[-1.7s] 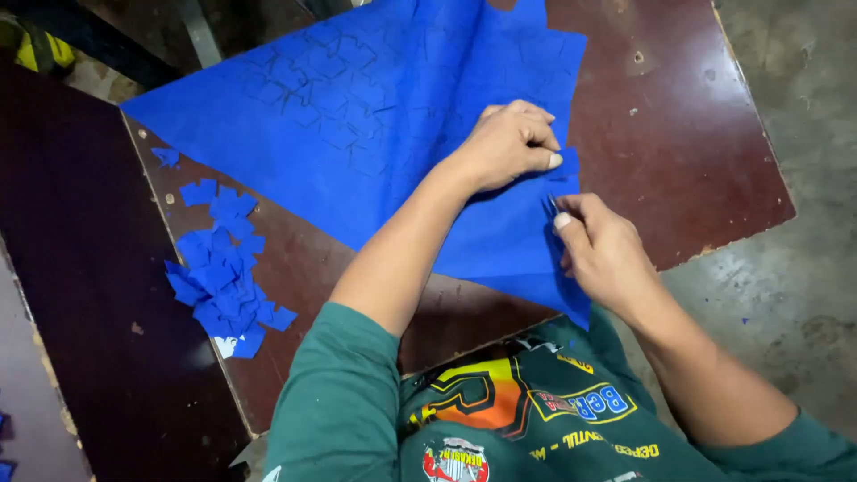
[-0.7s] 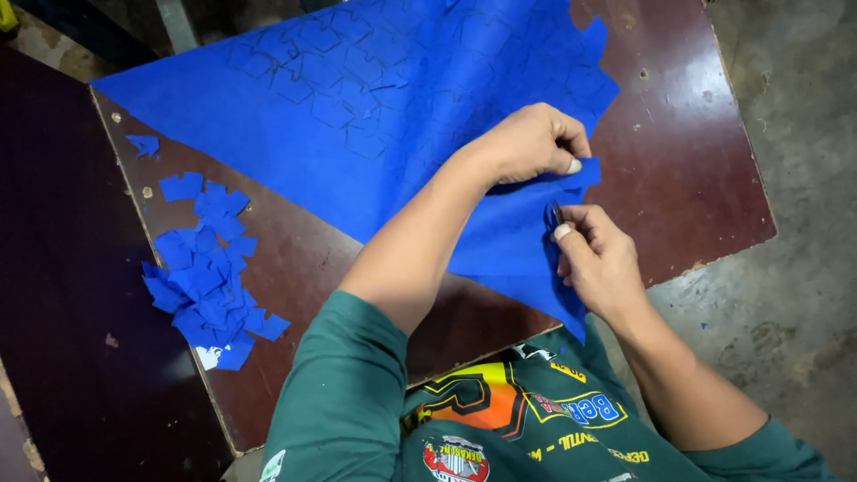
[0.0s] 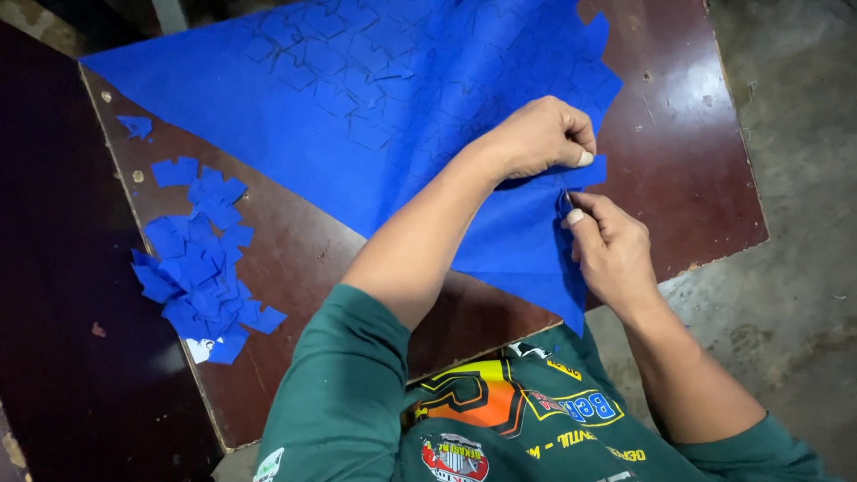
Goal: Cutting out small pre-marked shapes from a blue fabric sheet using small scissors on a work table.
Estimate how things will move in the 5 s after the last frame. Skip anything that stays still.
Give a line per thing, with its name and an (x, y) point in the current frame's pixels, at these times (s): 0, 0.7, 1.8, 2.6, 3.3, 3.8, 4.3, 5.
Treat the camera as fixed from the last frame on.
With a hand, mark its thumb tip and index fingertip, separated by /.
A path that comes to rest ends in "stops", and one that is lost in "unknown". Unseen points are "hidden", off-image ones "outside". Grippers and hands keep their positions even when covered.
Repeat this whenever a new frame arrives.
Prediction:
large blue fabric sheet: (402, 120) (403, 128) (404, 134) stops
small red-handled scissors: (570, 209) (576, 202) (576, 201) (575, 201) (577, 199) stops

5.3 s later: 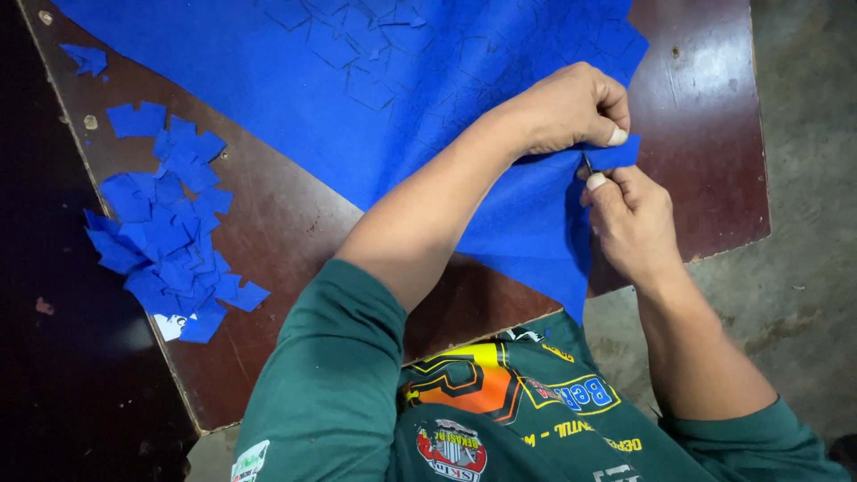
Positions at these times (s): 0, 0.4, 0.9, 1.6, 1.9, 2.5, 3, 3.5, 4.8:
large blue fabric sheet: (408, 99) (408, 98) (402, 90) (412, 119) (460, 149) (460, 158) stops
small red-handled scissors: (591, 171) (589, 168) (596, 191) (577, 206) (541, 170) (531, 148) (498, 97) (500, 105) (502, 104)
small blue fabric piece: hidden hidden (623, 119) (490, 208) (466, 186) (420, 111) (444, 113) (459, 113) (445, 113)
left hand: (617, 140)/(616, 140) (617, 140)/(616, 140) (612, 109)/(631, 95) (497, 206)/(485, 208) (466, 190)/(460, 178) (420, 110)/(424, 100) (406, 96)/(426, 95) (445, 135)/(438, 117) (415, 113)/(430, 107)
right hand: (597, 179)/(586, 195) (594, 175)/(588, 200) (585, 201)/(592, 176) (562, 222)/(565, 200) (542, 171)/(539, 156) (517, 154)/(505, 136) (466, 94)/(474, 87) (471, 95)/(483, 93) (463, 106)/(467, 99)

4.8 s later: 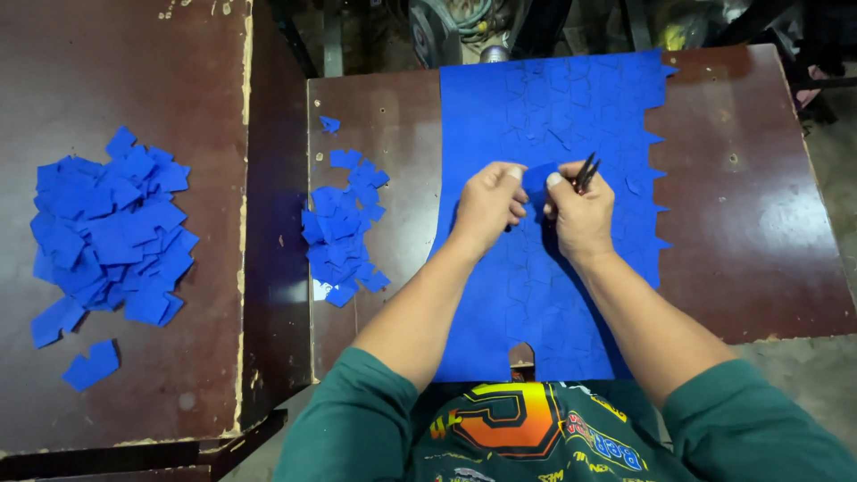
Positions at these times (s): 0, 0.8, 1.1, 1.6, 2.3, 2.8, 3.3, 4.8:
small red-handled scissors: (583, 179) (571, 181) (575, 182) (570, 191) (571, 230) stops
small blue fabric piece: (538, 181) (529, 190) (533, 186) (532, 186) (535, 185) (538, 188) (540, 193) (537, 203)
left hand: (518, 176)/(528, 175) (521, 183)/(523, 175) (530, 180)/(531, 181) (526, 184)/(526, 180) (529, 184)/(537, 188) (529, 188)/(541, 185) (537, 198)/(543, 187) (537, 202)/(544, 192)
right hand: (552, 178)/(556, 174) (542, 188)/(545, 181) (547, 183)/(546, 184) (583, 165)/(559, 160) (576, 215)/(562, 195) stops

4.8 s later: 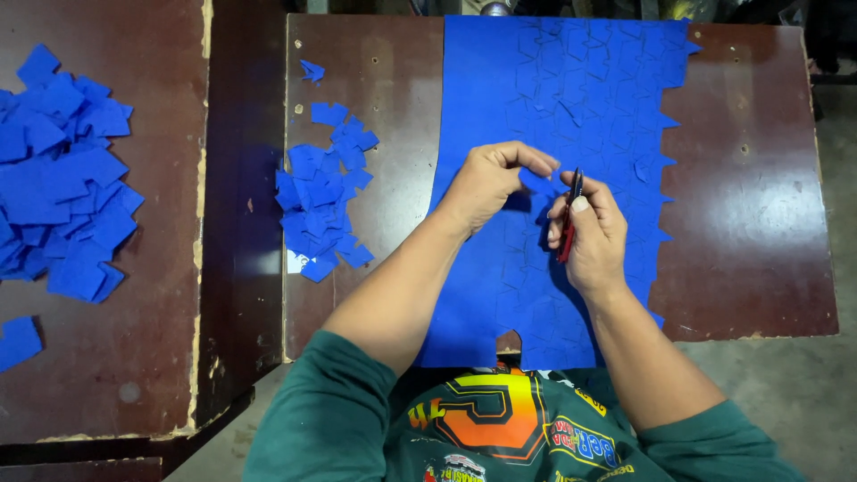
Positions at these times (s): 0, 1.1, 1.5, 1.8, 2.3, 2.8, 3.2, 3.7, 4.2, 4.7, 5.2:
small red-handled scissors: (570, 214) (567, 215) (565, 215) (564, 216) (564, 216) (553, 203) (552, 201) (557, 198) stops
small blue fabric piece: (541, 181) (547, 169) (548, 165) (551, 164) (555, 166) (549, 170) (548, 170) (547, 164) (552, 168) stops
right hand: (578, 199)/(566, 177) (572, 195)/(551, 188) (567, 198)/(545, 190) (565, 200)/(545, 190) (565, 201)/(546, 195) (556, 200)/(539, 201) (554, 200)/(538, 204) (560, 198)/(542, 200) stops

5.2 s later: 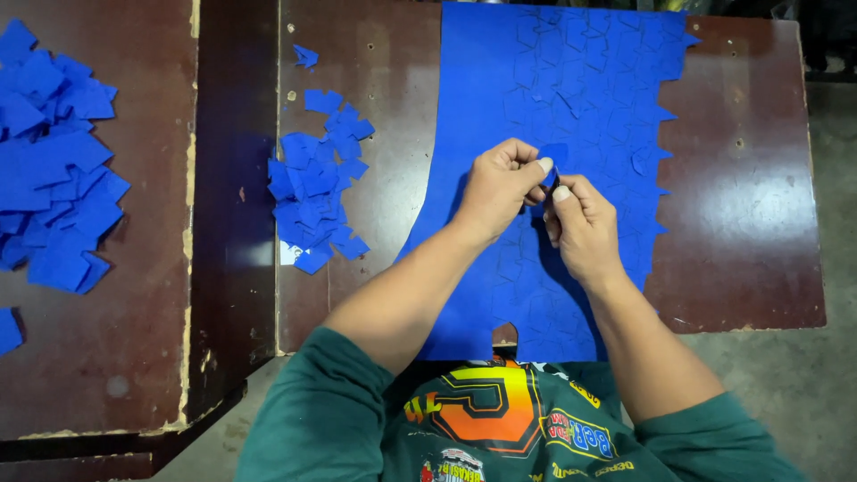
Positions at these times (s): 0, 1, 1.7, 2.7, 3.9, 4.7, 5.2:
small red-handled scissors: (556, 189) (557, 186) (557, 190) (559, 198) (554, 189) (558, 186) (573, 180)
left hand: (545, 163)/(544, 165) (549, 164)/(548, 167) (550, 164)/(549, 167) (533, 159)/(533, 151) (545, 171)/(546, 171) stops
right hand: (561, 189)/(541, 190) (564, 188)/(546, 189) (565, 186)/(548, 191) (565, 194)/(552, 175) (562, 187)/(546, 183) (566, 186)/(550, 184) (579, 179)/(563, 174)

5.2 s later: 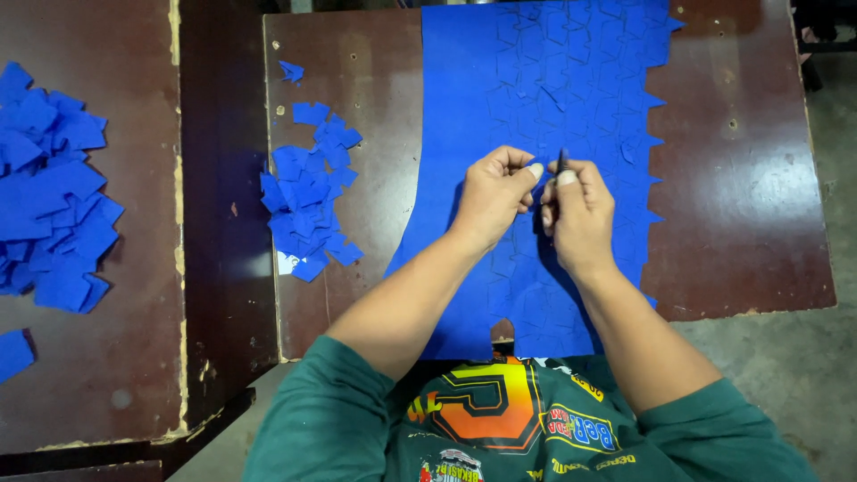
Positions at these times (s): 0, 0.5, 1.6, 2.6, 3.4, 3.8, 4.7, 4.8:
small red-handled scissors: (561, 174) (553, 183) (550, 191) (546, 181) (546, 180) stops
small blue fabric piece: (540, 169) (523, 159) (528, 160) (533, 165) (532, 162) (535, 165) stops
left hand: (536, 169)/(538, 166) (506, 154)/(520, 136) (519, 152)/(521, 154) (527, 162)/(529, 164) (525, 159)/(528, 163) (528, 161)/(530, 165) (531, 169)/(531, 171) (532, 170)/(530, 171)
right hand: (567, 173)/(550, 169) (557, 177)/(543, 171) (553, 183)/(535, 172) (550, 181)/(531, 178) (549, 180)/(531, 182) (551, 180)/(532, 181) stops

